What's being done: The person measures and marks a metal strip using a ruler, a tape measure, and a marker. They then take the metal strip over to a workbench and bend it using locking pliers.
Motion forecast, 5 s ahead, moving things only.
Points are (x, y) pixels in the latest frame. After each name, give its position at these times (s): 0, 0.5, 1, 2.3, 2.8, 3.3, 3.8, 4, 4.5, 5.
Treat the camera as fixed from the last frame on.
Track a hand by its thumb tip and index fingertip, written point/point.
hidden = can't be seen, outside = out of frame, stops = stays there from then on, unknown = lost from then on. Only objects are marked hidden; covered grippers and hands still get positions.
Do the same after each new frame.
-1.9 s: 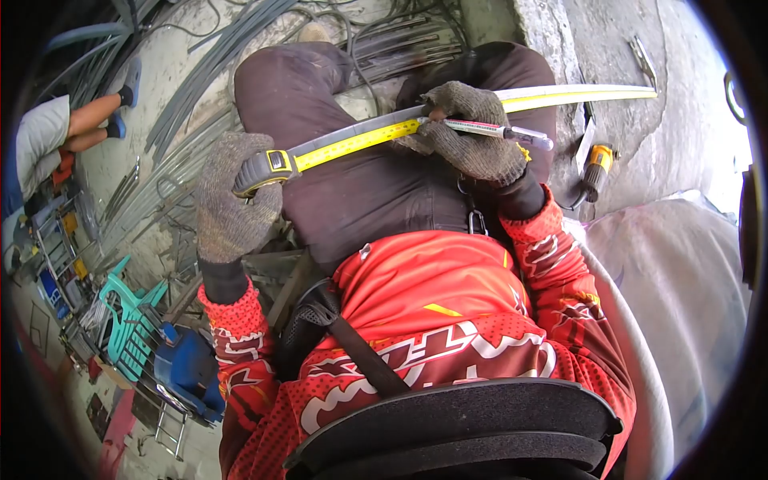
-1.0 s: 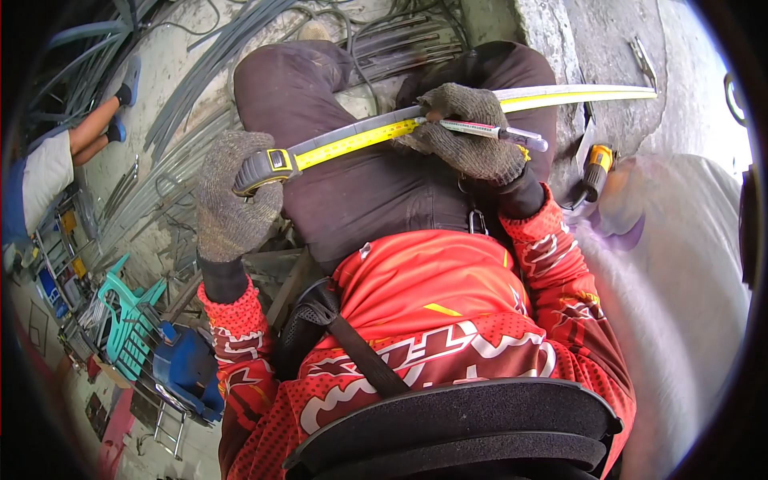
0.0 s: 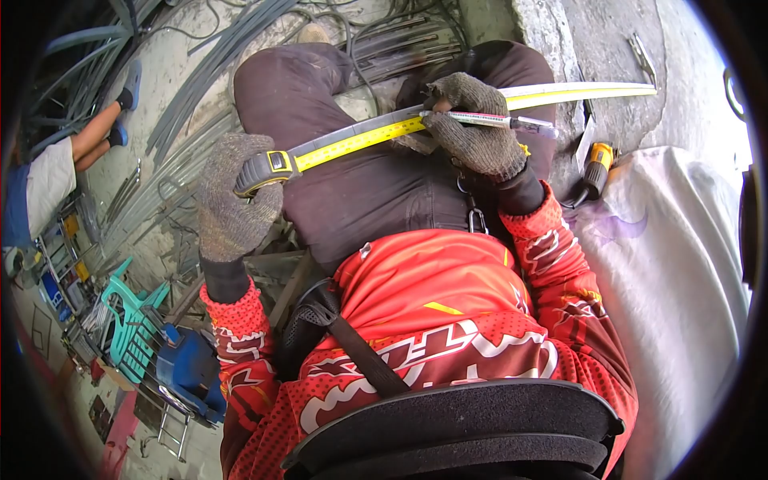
yellow and black tape measure: (266, 170) (256, 177) (238, 185) (212, 199) stops
long grey metal strip: (420, 110) (404, 113) (399, 117) (389, 119) stops
white marker pen: (492, 120) (471, 132) (457, 135) (453, 134) (447, 137) (447, 138) (445, 139) (453, 133) (426, 148) (405, 150)
left hand: (271, 183)/(266, 148) (262, 187)/(255, 149) (246, 193)/(236, 161) (207, 213)/(208, 183) (209, 217)/(207, 183) (208, 216)/(206, 184) (210, 216)/(207, 185) (209, 216)/(206, 185) (205, 215)/(201, 180) (212, 214)/(204, 180)
right hand: (426, 118)/(441, 109) (401, 130)/(419, 116) (389, 144)/(396, 117) (388, 140)/(405, 123) (380, 142)/(393, 121) (382, 146)/(390, 121) (382, 144)/(390, 122) (385, 139)/(398, 119) (359, 156)/(368, 134) (341, 166)/(343, 141)

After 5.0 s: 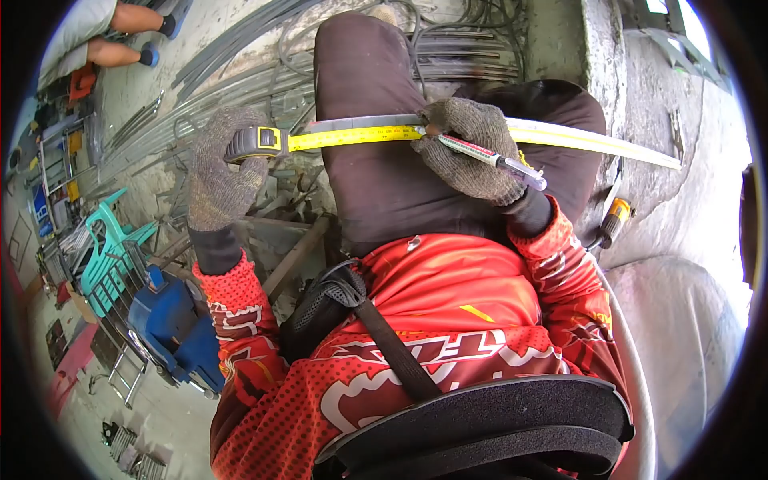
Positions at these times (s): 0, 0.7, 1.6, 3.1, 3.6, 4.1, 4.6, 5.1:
white marker pen: (485, 155) (484, 154) (489, 151) (447, 142) (446, 143) (444, 142) (449, 136) (419, 133)
right hand: (417, 150)/(428, 127) (417, 148)/(430, 130) (423, 145)/(437, 127) (379, 146)/(383, 123) (381, 147)/(382, 121) (379, 146)/(380, 122) (374, 141)/(385, 121) (351, 144)/(356, 126)

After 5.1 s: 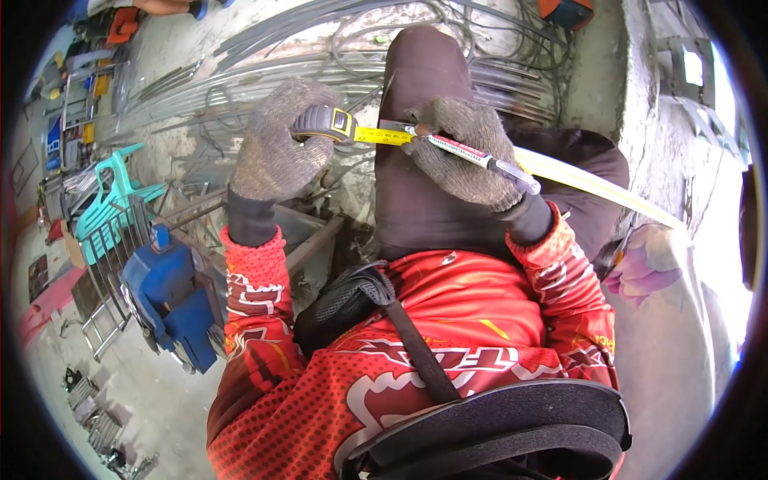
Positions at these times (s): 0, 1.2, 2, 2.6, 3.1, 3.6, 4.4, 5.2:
yellow and black tape measure: (326, 122) (326, 124) (323, 124) (380, 132) (496, 142) (503, 133) (301, 75) (511, 110)
long grey metal strip: (523, 152) (522, 154) (526, 158) (591, 181) (603, 168) (603, 155) (497, 109) (545, 128)
white marker pen: (476, 156) (465, 156) (472, 144) (605, 204) (640, 225) (651, 224) (615, 156) (600, 155)
left hand: (321, 135)/(329, 100) (320, 139)/(330, 102) (328, 138)/(331, 102) (368, 142)/(385, 112) (491, 151)/(509, 126) (503, 151)/(517, 113) (325, 99)/(317, 61) (507, 121)/(525, 90)
right hand: (414, 151)/(424, 136) (411, 171)/(400, 137) (417, 142)/(417, 112) (579, 168)/(600, 150) (642, 183)/(648, 175) (653, 191)/(659, 187) (603, 135)/(609, 123) (597, 143)/(622, 124)

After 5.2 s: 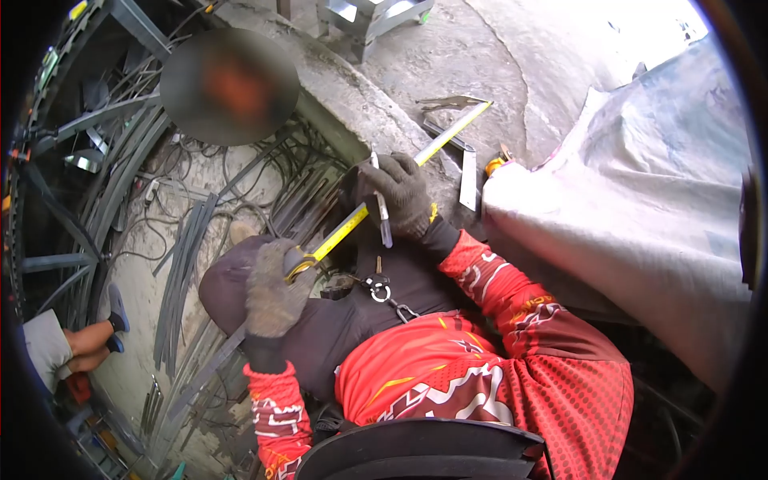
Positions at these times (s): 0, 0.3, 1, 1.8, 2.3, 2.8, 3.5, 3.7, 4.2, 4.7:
yellow and black tape measure: (299, 264) (308, 262) (314, 249) (288, 319) (306, 282) (336, 208) (266, 178) (270, 154) (310, 129) (341, 128)
long grey metal strip: (326, 246) (338, 230) (336, 233) (334, 248) (354, 227) (368, 167) (283, 145) (295, 114) (334, 104) (327, 152)
white marker pen: (380, 202) (449, 167) (477, 150) hidden hidden hidden (315, 102) (320, 105) (355, 109) (375, 99)
steel locking pliers: (451, 103) (451, 103) (451, 103) (451, 103) (477, 68) (444, 28) (272, 31) (301, 50) (336, 50) (364, 41)
left hand: (306, 270)/(291, 246) (317, 264)/(300, 243) (329, 255)/(310, 233) (298, 318)/(282, 311) (326, 291)/(296, 263) (356, 218)/(326, 187) (284, 177)/(257, 165) (287, 153)/(264, 143) (324, 134)/(301, 120) (335, 63)/(337, 47)
right hand: (373, 195)/(364, 167) (437, 149)/(455, 130) (459, 139)/(476, 123) (447, 115)/(428, 121) (467, 93)/(445, 100) (403, 116)/(388, 104) (278, 107)/(274, 102) (285, 112)/(274, 116) (326, 102)/(289, 111) (357, 95)/(339, 97)

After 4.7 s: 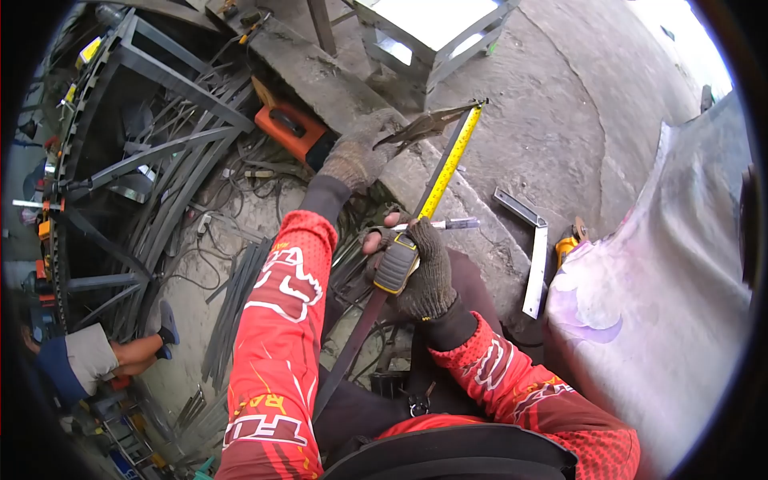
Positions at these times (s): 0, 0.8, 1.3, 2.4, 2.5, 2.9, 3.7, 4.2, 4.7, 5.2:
yellow and black tape measure: (396, 264) (405, 284) (388, 299) (373, 307) (374, 307) (382, 271) (392, 197) (376, 247) (359, 277) (273, 348)
long grey metal strip: (379, 298) (384, 297) (367, 311) (354, 339) (354, 343) (355, 360) (362, 375) (356, 390) (360, 233) (347, 367)
white marker pen: (439, 224) (414, 230) (396, 242) (380, 252) (377, 254) (359, 246) hidden hidden (393, 238) (381, 243)
steel locking pliers: (426, 125) (395, 107) (373, 111) (339, 121) (327, 115) (191, 250) outside outside stops
left hand: (390, 142)/(391, 118) (342, 131)/(349, 113) (309, 145)/(323, 120) (288, 143)/(285, 134) (273, 136)/(271, 128) (212, 287)/(204, 285) outside outside (371, 308)/(323, 274) (286, 363)/(253, 341)
right hand: (418, 219)/(395, 217) (416, 231)/(378, 227) (393, 244)/(355, 242) (372, 256)/(340, 254) (375, 258)/(338, 254) (383, 230)/(339, 239) (375, 218)/(362, 195) (354, 231)/(328, 230) (360, 228)/(339, 243) (352, 233)/(331, 247)

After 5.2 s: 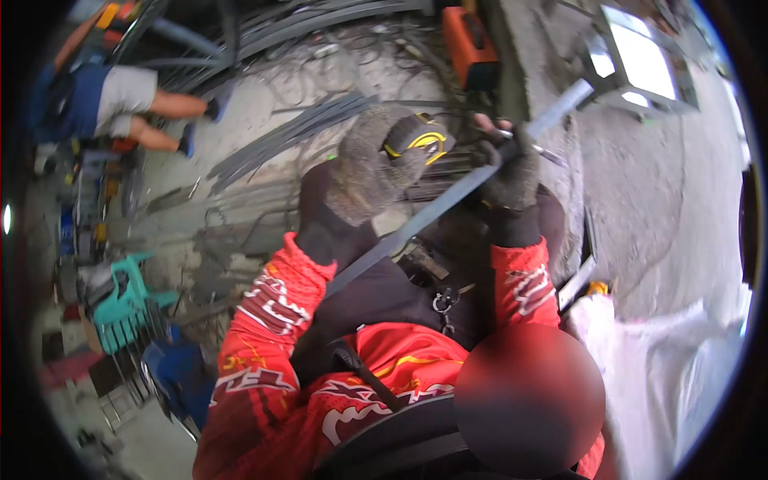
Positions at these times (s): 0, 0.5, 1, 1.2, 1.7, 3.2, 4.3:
long grey metal strip: (420, 221) (381, 249) (402, 250) (434, 216) (431, 208) (425, 285) (425, 285)
white marker pen: (540, 151) (531, 143) (521, 135) (517, 132) (640, 240) (500, 174) (437, 201)
left hand: (417, 162)/(403, 122) (217, 375)/(208, 379) (214, 367)/(208, 372) (202, 331)/(190, 340) (412, 258)/(411, 226) (440, 209)/(440, 199) (440, 214)/(448, 203)
right hand: (526, 128)/(504, 123) (527, 117)/(501, 103) (537, 132)/(513, 121) (546, 131)/(520, 124) (643, 206)/(643, 206) (504, 153)/(477, 171) (419, 242)/(409, 190)

